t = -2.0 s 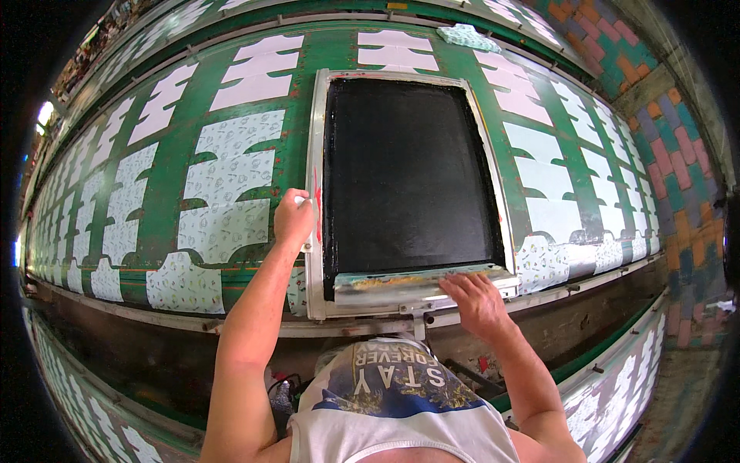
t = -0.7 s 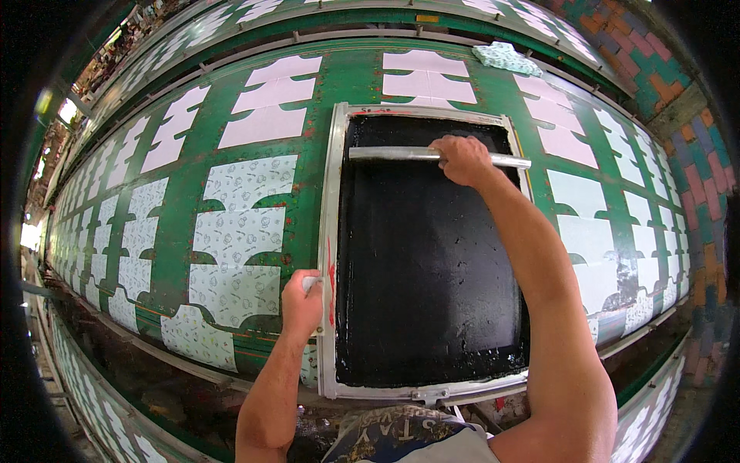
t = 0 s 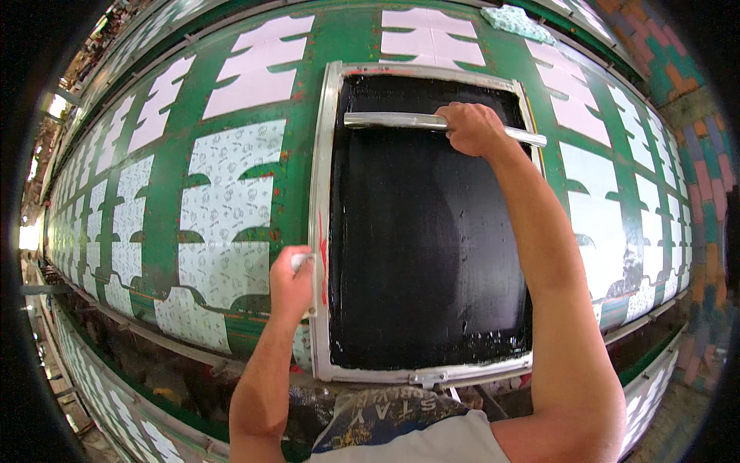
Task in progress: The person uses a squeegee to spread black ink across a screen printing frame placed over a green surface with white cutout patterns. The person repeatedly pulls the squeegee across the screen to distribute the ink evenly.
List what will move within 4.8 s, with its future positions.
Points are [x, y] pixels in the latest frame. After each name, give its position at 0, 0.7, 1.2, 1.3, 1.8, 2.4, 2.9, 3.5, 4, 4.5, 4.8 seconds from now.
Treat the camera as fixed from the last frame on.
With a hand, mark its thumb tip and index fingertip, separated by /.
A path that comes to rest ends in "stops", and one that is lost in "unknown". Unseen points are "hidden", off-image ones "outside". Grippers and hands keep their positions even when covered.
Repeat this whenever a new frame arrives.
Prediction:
metal screen printing frame with black inked mesh: [428, 215] [437, 224] [440, 226] [441, 223] [454, 239] [457, 232] [468, 233] [570, 227] [612, 236] [616, 246] [612, 248]
paint-stained metal squeegee: [446, 124] [446, 328] [435, 364] [439, 365] [433, 353] [440, 359] [444, 366] [543, 344] [594, 329] stops
left hand: [307, 259]/[307, 250] [310, 246]/[310, 237] [310, 237]/[309, 227] [308, 235]/[307, 226] [293, 224]/[280, 232] [291, 233]/[289, 250] [286, 229]/[290, 239] [399, 203]/[399, 208] [525, 226]/[517, 228] [539, 236]/[530, 238] [536, 239]/[529, 239]
right hand: [457, 132]/[444, 120] [459, 328]/[444, 314] [456, 375]/[435, 352] [453, 380]/[433, 354] [523, 348]/[539, 325] [525, 333]/[532, 312] [543, 342]/[549, 322] [604, 310]/[606, 295] [642, 291]/[630, 288] stops

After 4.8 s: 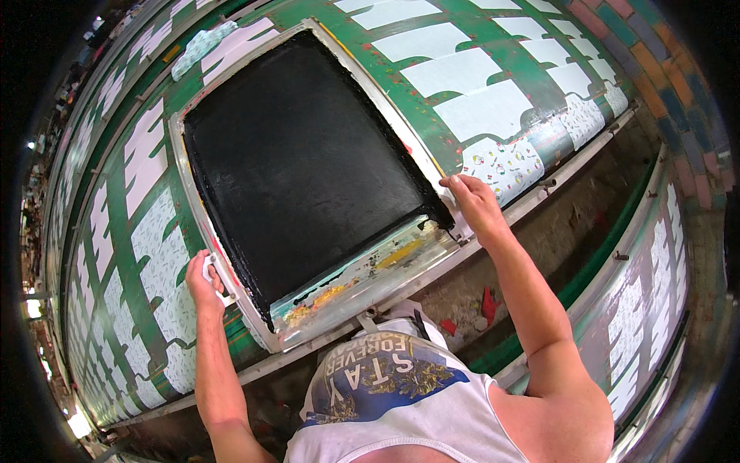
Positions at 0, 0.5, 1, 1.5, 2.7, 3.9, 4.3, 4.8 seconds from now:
metal screen printing frame with black inked mesh: [306, 176] [300, 175] [293, 174] [290, 172] [287, 177] [305, 172] [309, 173] [302, 168]
paint-stained metal squeegee: [370, 282] [357, 283] [357, 271] [330, 211] [271, 115] [363, 283] stops
left hand: [199, 253]/[209, 251] [215, 245]/[220, 249] [227, 240]/[224, 239] [225, 248]/[224, 243] [225, 261]/[223, 255] [222, 247]/[221, 242] [215, 249]/[213, 255] [210, 249]/[212, 259]
right hand: [451, 179]/[443, 186] [390, 297]/[363, 285] [376, 268]/[349, 259] [346, 220]/[338, 205] [282, 112]/[269, 113] [394, 289]/[354, 276] [433, 241]/[422, 214] [447, 213]/[443, 194]

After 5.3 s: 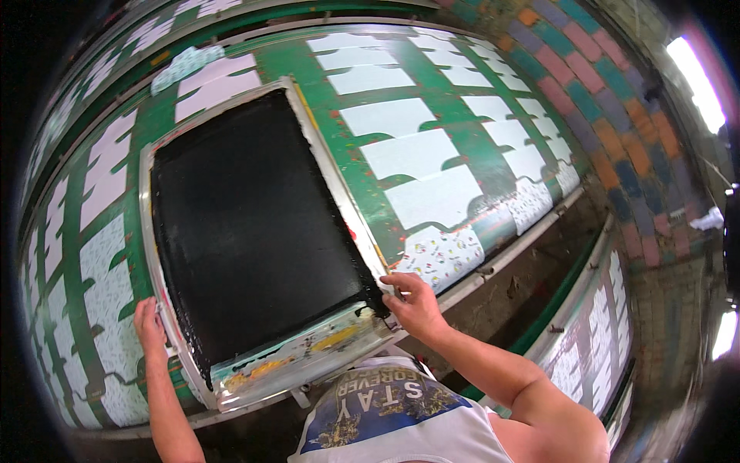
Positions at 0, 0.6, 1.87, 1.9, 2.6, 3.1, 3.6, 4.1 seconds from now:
metal screen printing frame with black inked mesh: [260, 237] [306, 196] [440, 169] [440, 168] [408, 173] [420, 173] [418, 171] [407, 172]
paint-stained metal squeegee: [306, 360] [354, 325] [476, 258] [476, 258] [484, 247] [480, 245] [426, 149] [380, 97]
left hand: [149, 298]/[155, 301] [143, 261]/[154, 263] [322, 208]/[323, 212] [322, 207]/[322, 212] [325, 223]/[321, 217] [338, 218]/[330, 211] [340, 224]/[331, 219] [343, 230]/[334, 223]
right hand: [384, 299]/[382, 280] [437, 252]/[435, 237] [512, 212]/[508, 207] [511, 213]/[508, 207] [502, 250]/[488, 240] [491, 246]/[476, 237] [436, 150]/[428, 148] [389, 100]/[374, 95]

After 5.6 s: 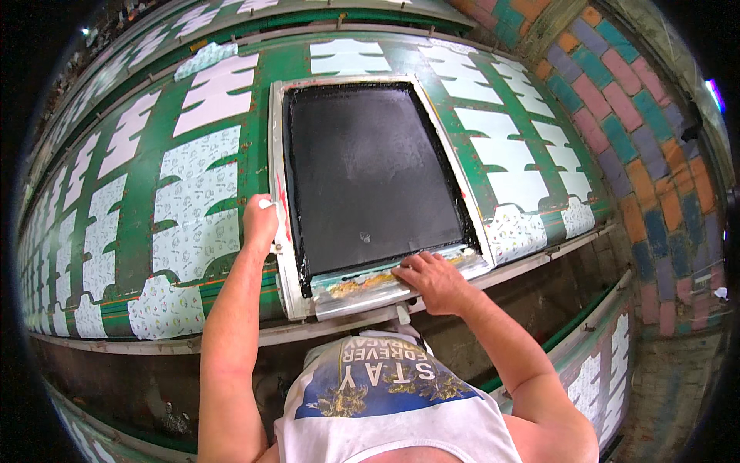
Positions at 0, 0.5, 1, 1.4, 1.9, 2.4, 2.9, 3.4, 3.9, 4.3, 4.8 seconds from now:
metal screen printing frame with black inked mesh: [372, 185] [366, 185] [378, 179] [383, 178] [406, 163] [490, 147] [508, 153] [507, 159] [504, 167] [502, 163] [502, 159]
paint-stained metal squeegee: [401, 281] [375, 290] [392, 286] [400, 288] [422, 274] [506, 235] [529, 240] [527, 239] [526, 240] [528, 237] [534, 224]
left hand: [269, 207]/[268, 198] [260, 206]/[253, 207] [254, 202]/[251, 217] [249, 206]/[253, 213] [247, 185]/[252, 193] [380, 150]/[377, 153] [448, 167]/[443, 168] [461, 171]/[451, 175] [459, 172]/[447, 179] [449, 179]/[445, 177] [455, 179]/[448, 175]
right hand: [421, 291]/[397, 269] [467, 257]/[468, 235] [470, 243]/[471, 227] [471, 237]/[471, 226] [497, 216]/[495, 207] [546, 199]/[543, 193] [566, 206]/[563, 200] [566, 210]/[562, 203] [563, 215]/[560, 207] [555, 253]/[549, 235] [558, 231]/[548, 219]

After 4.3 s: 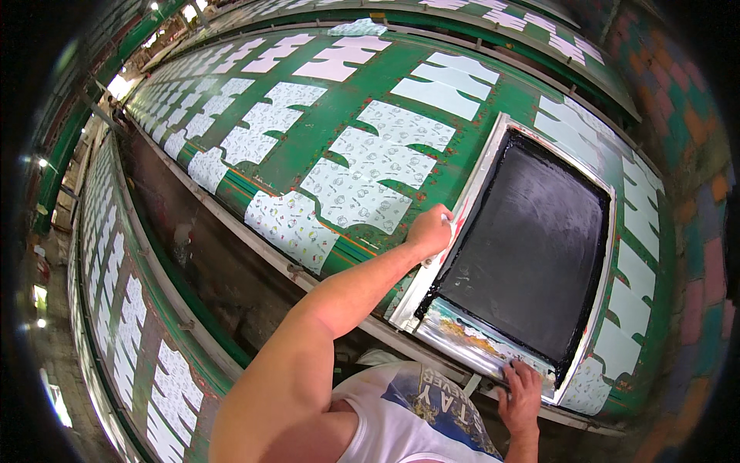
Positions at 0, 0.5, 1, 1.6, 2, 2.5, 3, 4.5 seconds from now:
metal screen printing frame with black inked mesh: [526, 249] [525, 242] [529, 245] [534, 248] [529, 247] [528, 255] [532, 260] [540, 264]
paint-stained metal squeegee: [486, 347] [506, 341] [516, 342] [561, 202] [567, 174] [549, 239] [496, 356] [475, 356]
left hand: [447, 222]/[448, 219] [455, 227]/[454, 220] [463, 221]/[450, 219] [446, 221]/[438, 223] [442, 222]/[435, 224] [444, 220]/[437, 221] [451, 214]/[443, 218] [426, 199]/[418, 209]
right hand: [500, 393]/[508, 367] [527, 374]/[525, 349] [521, 356]/[521, 341] [564, 213]/[562, 202] [572, 182]/[566, 170] [558, 249]/[549, 230] [503, 367]/[505, 342] [556, 366]/[568, 353]

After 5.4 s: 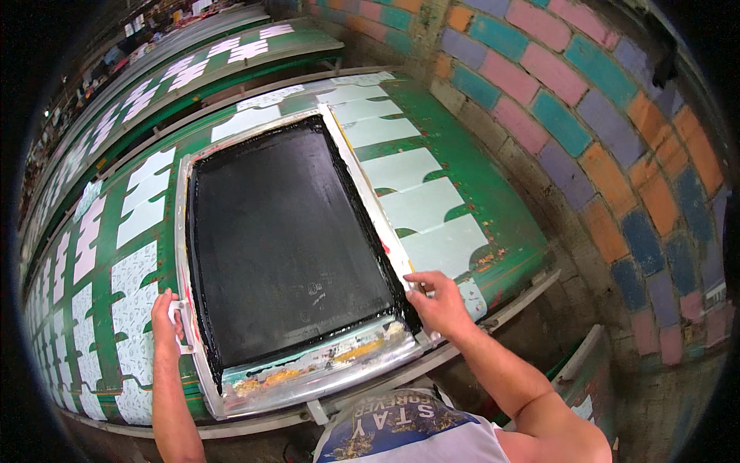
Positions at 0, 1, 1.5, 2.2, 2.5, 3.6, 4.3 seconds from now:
metal screen printing frame with black inked mesh: [289, 249] [438, 209] [423, 216] [427, 213] [428, 217] [417, 217] [429, 217]
paint-stained metal squeegee: [319, 368] [473, 303] [478, 300] [476, 292] [470, 271] [394, 151] [475, 286]
left hand: [167, 291]/[175, 299] [334, 250]/[335, 257] [339, 256]/[335, 263] [354, 249]/[340, 254] [352, 251]/[341, 257] [350, 263]/[341, 268] [347, 252]/[342, 259]
right hand: [409, 294]/[409, 278] [514, 247]/[510, 239] [507, 293]/[500, 274] [492, 294]/[475, 285] [485, 275]/[474, 269] [404, 153]/[392, 150] [487, 284]/[471, 274]

